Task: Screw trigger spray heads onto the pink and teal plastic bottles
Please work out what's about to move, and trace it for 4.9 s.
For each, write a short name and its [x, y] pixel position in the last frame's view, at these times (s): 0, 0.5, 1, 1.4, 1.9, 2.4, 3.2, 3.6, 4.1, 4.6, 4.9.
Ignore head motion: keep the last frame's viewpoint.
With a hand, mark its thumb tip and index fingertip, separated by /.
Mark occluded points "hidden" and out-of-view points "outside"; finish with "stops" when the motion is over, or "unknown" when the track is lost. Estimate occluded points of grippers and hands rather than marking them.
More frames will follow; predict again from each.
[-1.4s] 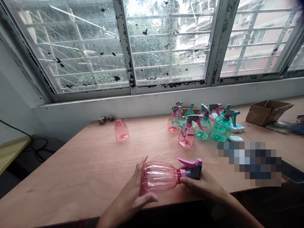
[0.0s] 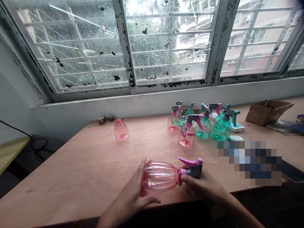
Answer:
pink spray bottle with trigger head: [167, 175] [168, 174] [164, 200] [168, 190] [185, 170] [210, 140] [210, 137] [211, 139] stops
pink bottle body: [122, 130] [122, 130] [122, 130] [122, 130] [122, 130] [122, 130] [122, 130] [122, 130] [122, 130] [122, 130] [119, 125]
pink and grey trigger spray head: hidden hidden hidden hidden hidden hidden hidden [185, 130] [175, 137] [161, 142] [151, 147]
pink spray bottle with trigger head: [187, 133] [187, 133] [187, 133] [187, 133] [187, 133] [187, 133] [187, 133] [193, 136] [193, 137] [184, 126] [184, 125]
left hand: [157, 196]/[146, 157] [156, 189]/[149, 157] [142, 193]/[151, 168] [152, 197]/[147, 171] [166, 191]/[155, 159] [169, 193]/[162, 162] [175, 150]/[177, 145] [184, 142]/[187, 136] [175, 152]/[180, 145] unknown
right hand: [180, 175]/[176, 173] [183, 169]/[183, 183] [194, 224]/[186, 204] [186, 181]/[185, 186] [203, 163]/[203, 162] [214, 125]/[224, 131] [206, 125]/[209, 113] [192, 124]/[193, 126] [197, 124]/[194, 129] [179, 116]/[179, 111] [165, 134]/[157, 127]

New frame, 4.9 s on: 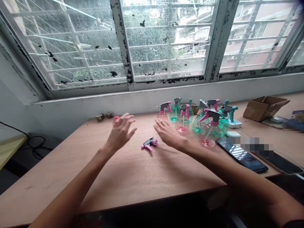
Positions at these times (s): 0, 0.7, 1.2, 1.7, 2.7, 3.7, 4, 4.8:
pink bottle body: [116, 122] [136, 161] [154, 173] [153, 171] [159, 173] stops
pink and grey trigger spray head: [149, 143] [156, 158] [204, 143] [200, 149] [192, 160] [191, 163] stops
left hand: [137, 131]/[136, 123] [144, 168]/[138, 150] [154, 181]/[151, 157] [152, 180]/[147, 158] [156, 186]/[147, 157] [157, 189]/[147, 156] [157, 190]/[146, 155] [158, 195]/[144, 155]
right hand: [163, 130]/[155, 124] [161, 165]/[155, 157] [193, 152]/[193, 146] unknown

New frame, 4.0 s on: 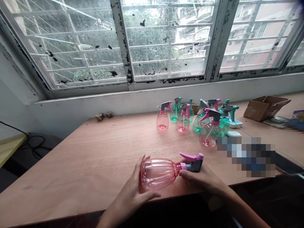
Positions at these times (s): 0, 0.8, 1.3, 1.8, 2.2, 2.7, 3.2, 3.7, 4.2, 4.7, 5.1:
pink bottle body: [159, 174] [159, 174] [160, 176] [159, 175] [158, 176] [158, 177] [158, 180] [159, 178] [159, 174] [159, 173] [158, 178]
pink and grey trigger spray head: [192, 163] [191, 163] [193, 163] [192, 164] [192, 167] [192, 169] [192, 170] [192, 168] [193, 165] [192, 165] [192, 171]
left hand: [158, 190]/[146, 154] [159, 195]/[144, 154] [160, 197]/[144, 154] [158, 193]/[144, 153] [152, 182]/[142, 153] [151, 181]/[143, 154] [151, 183]/[143, 154] [153, 182]/[144, 154] [157, 192]/[145, 154] [157, 190]/[146, 154] [150, 179]/[144, 155]
right hand: [180, 170]/[179, 169] [178, 171]/[178, 170] [179, 169]/[180, 172] [178, 171]/[179, 174] [178, 175]/[180, 175] [178, 178]/[178, 174] [178, 177]/[178, 173] [178, 175]/[180, 174] [178, 170]/[181, 172] [178, 172]/[181, 174] [178, 179]/[178, 174]

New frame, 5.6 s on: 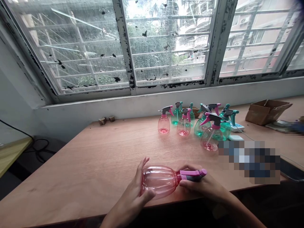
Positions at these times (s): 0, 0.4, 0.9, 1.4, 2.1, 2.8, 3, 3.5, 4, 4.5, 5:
left hand: [156, 189]/[146, 159] [159, 195]/[146, 157] [155, 188]/[146, 158] [159, 197]/[145, 158] [157, 188]/[146, 158] [156, 187]/[146, 158] [158, 190]/[146, 157] [155, 187]/[146, 158] [157, 192]/[146, 158] [158, 192]/[145, 157] [156, 189]/[145, 158]

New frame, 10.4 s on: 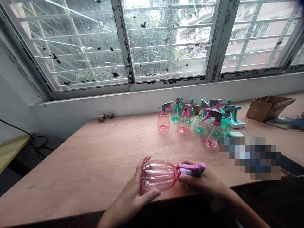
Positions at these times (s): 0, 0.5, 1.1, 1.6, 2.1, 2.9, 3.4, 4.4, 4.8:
right hand: [179, 179]/[178, 174] [179, 177]/[177, 174] [179, 177]/[178, 174] [179, 177]/[177, 173] [180, 177]/[178, 174] [179, 176]/[183, 180] [180, 173]/[183, 184] [179, 174]/[176, 165] [180, 173]/[182, 172]

